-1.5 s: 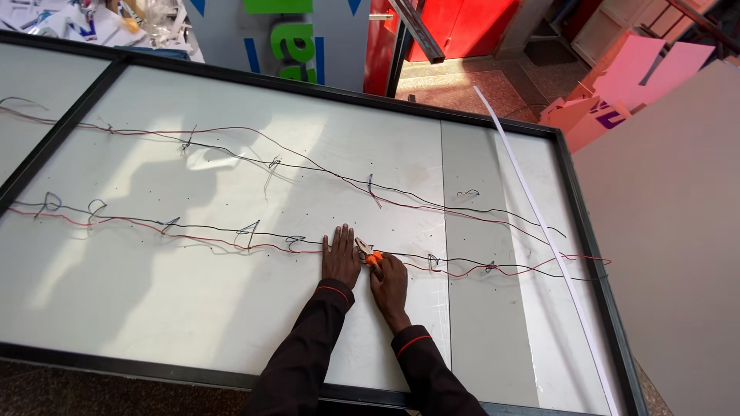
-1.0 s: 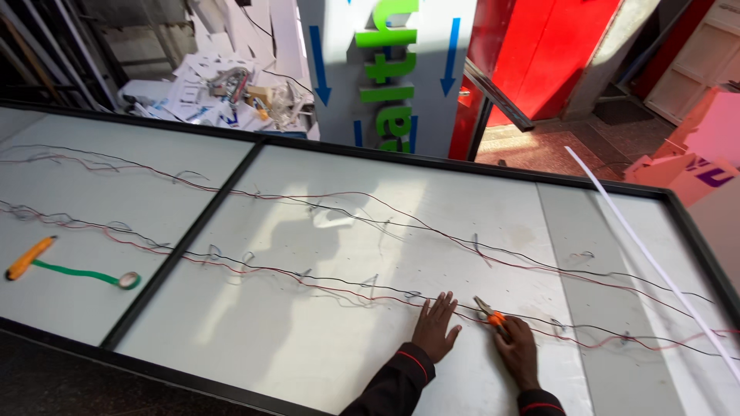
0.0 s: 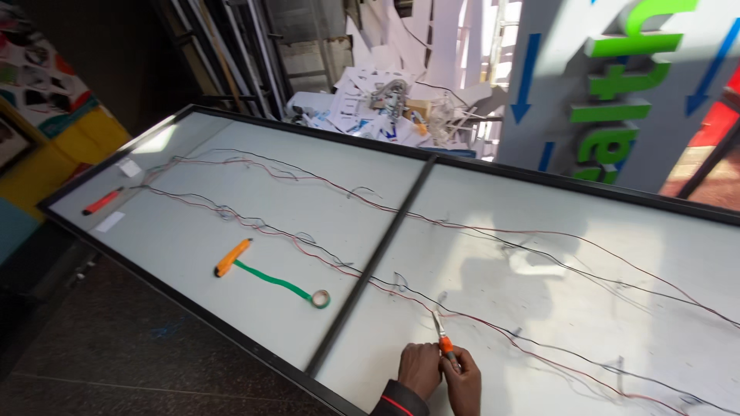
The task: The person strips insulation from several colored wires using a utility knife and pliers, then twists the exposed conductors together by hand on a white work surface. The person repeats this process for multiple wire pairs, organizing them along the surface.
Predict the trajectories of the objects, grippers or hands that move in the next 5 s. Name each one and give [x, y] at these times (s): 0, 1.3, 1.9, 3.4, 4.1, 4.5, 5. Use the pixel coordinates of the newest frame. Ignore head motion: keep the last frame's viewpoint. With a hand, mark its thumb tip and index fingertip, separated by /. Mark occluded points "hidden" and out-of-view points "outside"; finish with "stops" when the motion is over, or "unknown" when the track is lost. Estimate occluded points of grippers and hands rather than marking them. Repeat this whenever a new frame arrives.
orange-handled pliers: [445, 343] [269, 287] [188, 252] [253, 187] [234, 172] [229, 172] [254, 178]
long red wire: [295, 171] [295, 171] [295, 171] [306, 186] [300, 179] [296, 189] [293, 188]
left hand: [434, 360]/[438, 359] [266, 300]/[276, 287] [187, 256]/[200, 257] [241, 169]/[249, 169] [231, 163]/[243, 165] stops
right hand: [442, 361]/[441, 353] [256, 294]/[259, 297] [184, 251]/[182, 262] [248, 189]/[253, 197] [233, 175]/[234, 181] [229, 174]/[232, 181] [250, 185]/[257, 189]

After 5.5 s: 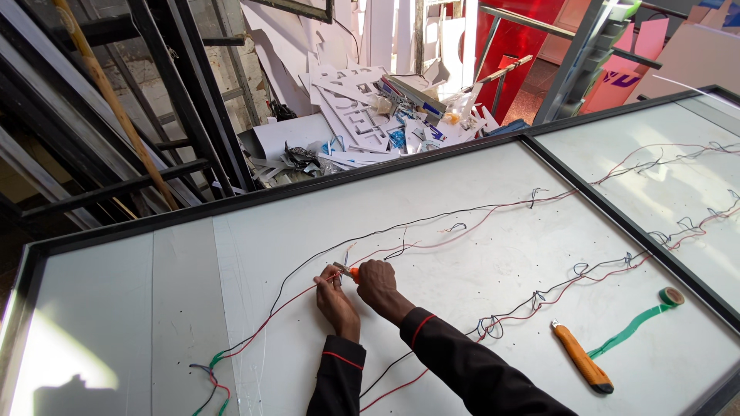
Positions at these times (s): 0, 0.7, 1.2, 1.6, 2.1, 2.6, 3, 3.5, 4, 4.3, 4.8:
orange-handled pliers: [354, 273] [352, 274] [359, 274] [356, 268] [377, 265] [412, 276] stops
long red wire: [405, 246] [403, 235] [400, 234] [400, 236] [410, 246] [404, 236] [391, 234] [399, 232] [408, 225] stops
short black and red lead wire: [348, 254] [348, 254] [348, 254] [348, 254] [348, 254] [348, 254] [351, 260] [355, 269] [354, 266] [358, 268] [366, 269]
left hand: [313, 275]/[328, 263] [313, 273]/[318, 260] [326, 275]/[326, 261] [322, 273]/[324, 258] [356, 279]/[332, 263] [341, 280]/[341, 273] [336, 286]/[338, 285] [322, 285]/[330, 283] [326, 275]/[332, 282] [327, 277]/[332, 282] [322, 271]/[332, 287]
right hand: [363, 286]/[367, 277] [361, 282]/[365, 279] [369, 278]/[375, 273] [360, 277]/[370, 272] [372, 276]/[379, 267] [354, 276]/[354, 276] [356, 269]/[354, 276] [351, 266]/[349, 274] [347, 267]/[350, 277] [346, 272]/[352, 288] [370, 252]/[367, 263]

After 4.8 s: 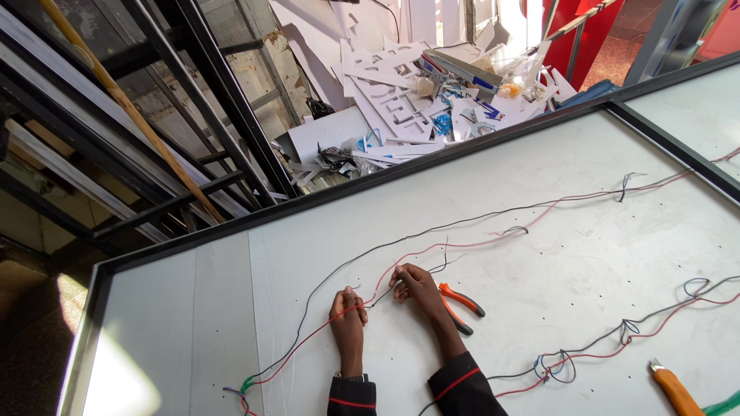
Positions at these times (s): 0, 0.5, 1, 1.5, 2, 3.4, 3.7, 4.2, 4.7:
long red wire: [430, 247] [433, 246] [429, 256] [433, 257] [445, 272] [440, 266] [440, 268] [439, 272] [445, 276]
left hand: [346, 288]/[357, 305] [348, 287]/[360, 279] [375, 293]/[361, 270] [370, 289]/[368, 293] [369, 287]/[377, 299] [374, 294]/[372, 288] [375, 292]/[374, 289] [374, 291]/[373, 291] [378, 291]/[379, 290]
right hand: [397, 267]/[394, 280] [401, 264]/[408, 259] [371, 291]/[369, 291] [379, 295]/[380, 298] [374, 287]/[379, 297] [378, 277]/[383, 282] [377, 278]/[381, 284] [372, 279]/[373, 283] [374, 272]/[374, 275]

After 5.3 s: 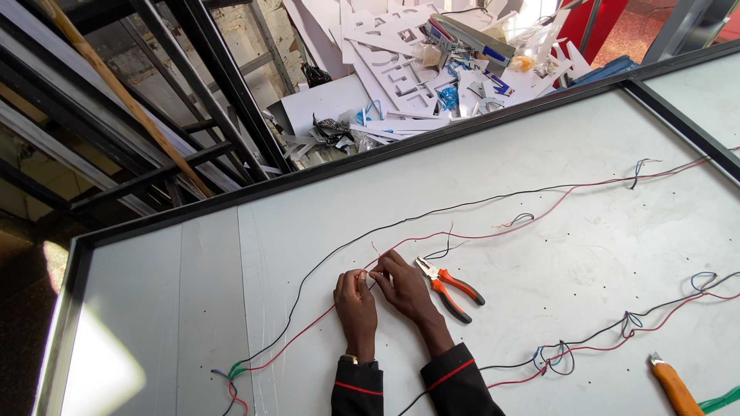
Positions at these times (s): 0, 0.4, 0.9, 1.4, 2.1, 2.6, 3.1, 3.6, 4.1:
long red wire: [437, 235] [437, 242] [439, 243] [437, 226] [438, 245] [450, 262] [437, 237] [438, 249] [441, 255]
right hand: [373, 273]/[379, 276] [371, 263]/[376, 267] [372, 260]/[373, 259] [365, 275]/[371, 276] [368, 271]/[366, 271] [374, 262]/[374, 267] [363, 277]/[366, 273] [365, 281]/[364, 284] [368, 261]/[375, 271]

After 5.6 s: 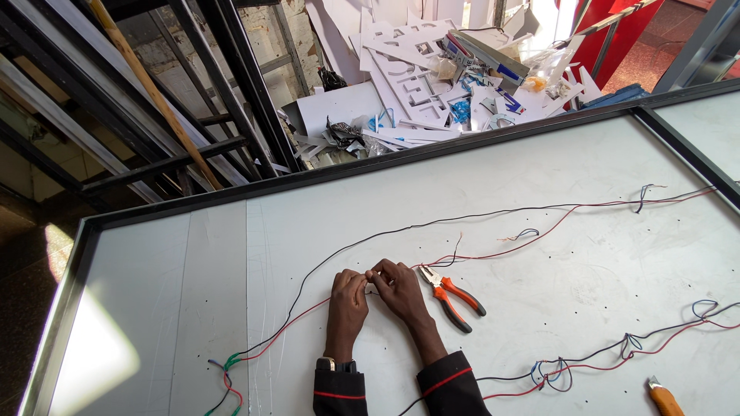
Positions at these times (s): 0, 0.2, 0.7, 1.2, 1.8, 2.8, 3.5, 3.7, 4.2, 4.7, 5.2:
right hand: [366, 272]/[374, 281] [370, 267]/[377, 279] [370, 271]/[365, 269] [370, 271]/[364, 267] [374, 282]/[370, 278] [371, 269]/[371, 278] [369, 271]/[366, 281] [372, 270]/[370, 288] [363, 278]/[361, 275] [379, 260]/[379, 266] [367, 271]/[368, 287]

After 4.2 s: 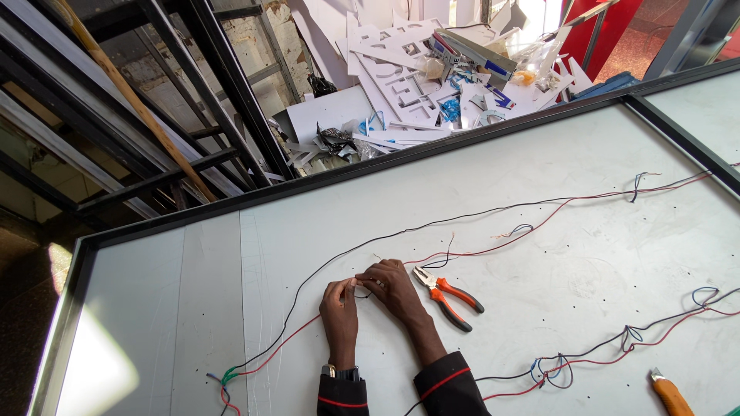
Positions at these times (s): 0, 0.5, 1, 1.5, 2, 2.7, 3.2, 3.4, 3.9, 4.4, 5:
orange-handled pliers: [443, 291] [443, 291] [443, 291] [443, 291] [443, 291] [427, 297] [369, 285] [366, 281] [390, 284] [372, 278] [363, 272]
long black wire: [424, 225] [424, 225] [424, 225] [424, 225] [424, 225] [422, 217] [437, 213] stops
short black and red lead wire: [363, 296] [374, 293] [369, 296] [371, 295] [382, 300] [323, 326] stops
left hand: [351, 280]/[360, 283] [355, 284]/[361, 284] [353, 284]/[357, 284] [353, 282]/[360, 281] [336, 282]/[335, 272] [328, 269]/[337, 264] [323, 276]/[334, 270] [324, 276]/[335, 269] stops
right hand: [358, 282]/[357, 280] [373, 263]/[374, 269] [363, 275]/[365, 291] [370, 285]/[362, 281] [371, 262]/[371, 268] [443, 305]/[424, 309] [367, 299]/[365, 301] [365, 294]/[362, 296] [379, 280]/[385, 294] [378, 290]/[385, 299] [362, 286]/[371, 301]

